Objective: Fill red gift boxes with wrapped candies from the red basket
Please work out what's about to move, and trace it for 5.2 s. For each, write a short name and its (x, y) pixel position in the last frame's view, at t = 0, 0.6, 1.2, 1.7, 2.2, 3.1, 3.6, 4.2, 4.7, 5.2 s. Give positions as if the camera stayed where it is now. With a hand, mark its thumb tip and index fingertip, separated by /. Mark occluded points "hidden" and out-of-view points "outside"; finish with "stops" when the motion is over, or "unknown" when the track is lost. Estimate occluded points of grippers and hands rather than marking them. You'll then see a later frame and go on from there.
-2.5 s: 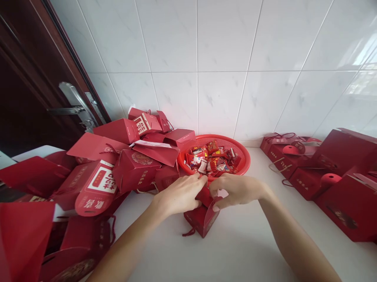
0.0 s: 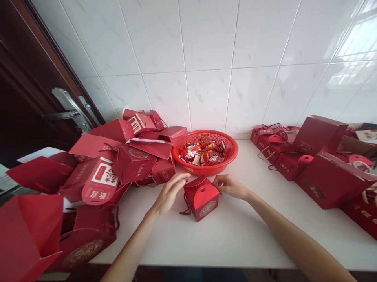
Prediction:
small red gift box with cord handles: (201, 199) (203, 199) (214, 194) (226, 188) (234, 182) outside outside (357, 153) hidden hidden
left hand: (185, 180)/(192, 177) (186, 199)/(186, 184) (184, 175)/(194, 168) (224, 168)/(222, 151) (225, 185)/(222, 165) (234, 218)/(242, 223) (234, 218)/(240, 226) (235, 223)/(241, 230) (173, 171)/(178, 170) (137, 138)/(132, 140)
right hand: (212, 189)/(214, 189) (220, 176)/(218, 171) (219, 166)/(216, 161) (220, 166)/(215, 159) (233, 156)/(227, 153) outside unknown

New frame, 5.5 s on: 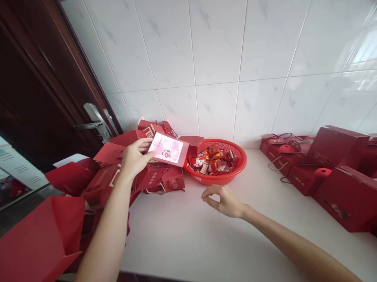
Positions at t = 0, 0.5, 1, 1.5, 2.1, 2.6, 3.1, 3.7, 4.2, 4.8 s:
red gift box with pink wedding picture: (168, 150) (197, 167) (206, 189) (207, 191) (211, 198) stops
plain red tapered gift box: (192, 144) (192, 144) (192, 144) (192, 144) (201, 150) (202, 146) (175, 141) (172, 139) stops
left hand: (154, 152)/(154, 141) (190, 160)/(193, 151) (210, 173)/(213, 162) (200, 162)/(199, 162) (194, 156)/(196, 150) (188, 143)/(190, 140) (169, 132)/(169, 128) (202, 149)/(208, 147) (215, 173)/(215, 165) (216, 159)/(218, 145)
right hand: (207, 199)/(203, 203) (201, 182)/(203, 167) (213, 168)/(215, 177) (212, 169)/(222, 180) (210, 169)/(217, 179) (210, 169)/(217, 179) (211, 169)/(216, 179) (220, 160)/(221, 168) (225, 162)/(225, 163) (217, 153)/(220, 151)

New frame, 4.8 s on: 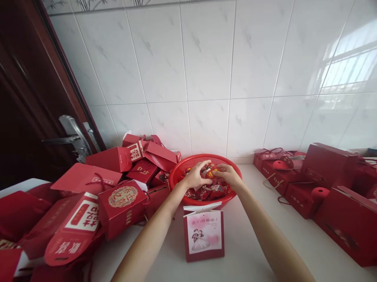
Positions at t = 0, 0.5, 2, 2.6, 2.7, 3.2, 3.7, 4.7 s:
handful of red and gold wrapped candies: (211, 171) (219, 168) (228, 167) stops
puffy red candy packet: hidden hidden (202, 168) (196, 156) stops
left hand: (210, 179)/(212, 163) (210, 167)/(213, 167) (203, 165)/(203, 168) (218, 183)/(221, 183) (219, 185)/(223, 183) (221, 186)/(223, 184) (223, 186)/(222, 185) (222, 166)/(216, 160)
right hand: (210, 173)/(214, 170) (220, 161)/(221, 162) (228, 161)/(227, 160) (229, 161)/(230, 162) (229, 161)/(230, 161) (229, 161)/(230, 161) (229, 161)/(231, 162) (225, 159)/(226, 160)

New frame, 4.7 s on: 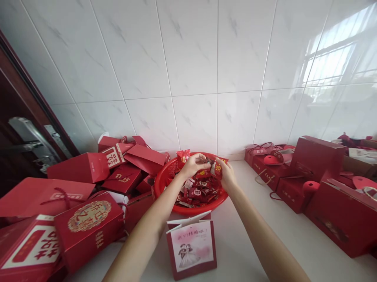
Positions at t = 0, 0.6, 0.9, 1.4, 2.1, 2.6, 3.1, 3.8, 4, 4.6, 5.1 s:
red gift box with pink wedding picture: (192, 248) (192, 248) (192, 248) (192, 248) (192, 248) (192, 248) (192, 248) (192, 248) (192, 248) (194, 248) (196, 255)
handful of red and gold wrapped candies: (217, 167) (221, 163) (221, 163) (219, 165) (218, 164) (217, 165) (216, 163) (204, 162) (204, 164) (211, 172) (206, 190)
left hand: (212, 166)/(205, 160) (204, 176)/(208, 175) (202, 186)/(206, 185) (207, 162)/(207, 162) (214, 189)/(215, 185) (215, 194)/(218, 197) (216, 191)/(218, 191) (192, 160)/(192, 156) (182, 171)/(181, 171) (182, 220)/(187, 225) (190, 241)/(200, 220)
right hand: (214, 158)/(215, 159) (216, 157)/(219, 158) (216, 158)/(219, 158) (214, 158)/(217, 158) (218, 157)/(221, 157) (216, 158)/(219, 157) (215, 157)/(217, 157) (204, 157)/(204, 155) (203, 159)/(203, 156) (209, 177)/(211, 170) (208, 204)/(202, 191)

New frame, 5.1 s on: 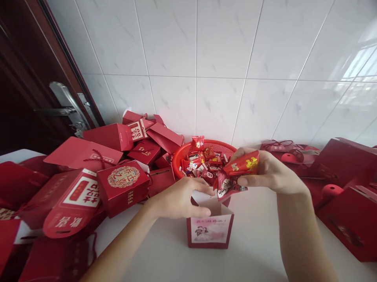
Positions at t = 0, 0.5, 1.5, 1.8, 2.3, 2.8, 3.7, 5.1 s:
red gift box with pink wedding picture: (210, 227) (213, 221) (215, 219) (215, 221) (219, 223) (225, 224) (224, 223) (205, 193)
handful of red and gold wrapped candies: (236, 172) (218, 186) (217, 176) (213, 191) (218, 203) (229, 206) hidden hidden
left hand: (210, 213)/(219, 199) (205, 211)/(212, 200) (208, 208)/(220, 189) (211, 210)/(217, 195) (206, 223)/(223, 194) (214, 203)/(224, 194) (213, 200)/(224, 192) (202, 172)/(198, 150)
right hand: (238, 184)/(231, 172) (218, 197)/(210, 184) (218, 182)/(218, 175) (214, 193)/(211, 193) (221, 201)/(211, 207) (235, 199)/(225, 210) (225, 192)/(214, 200) (220, 179)/(213, 175)

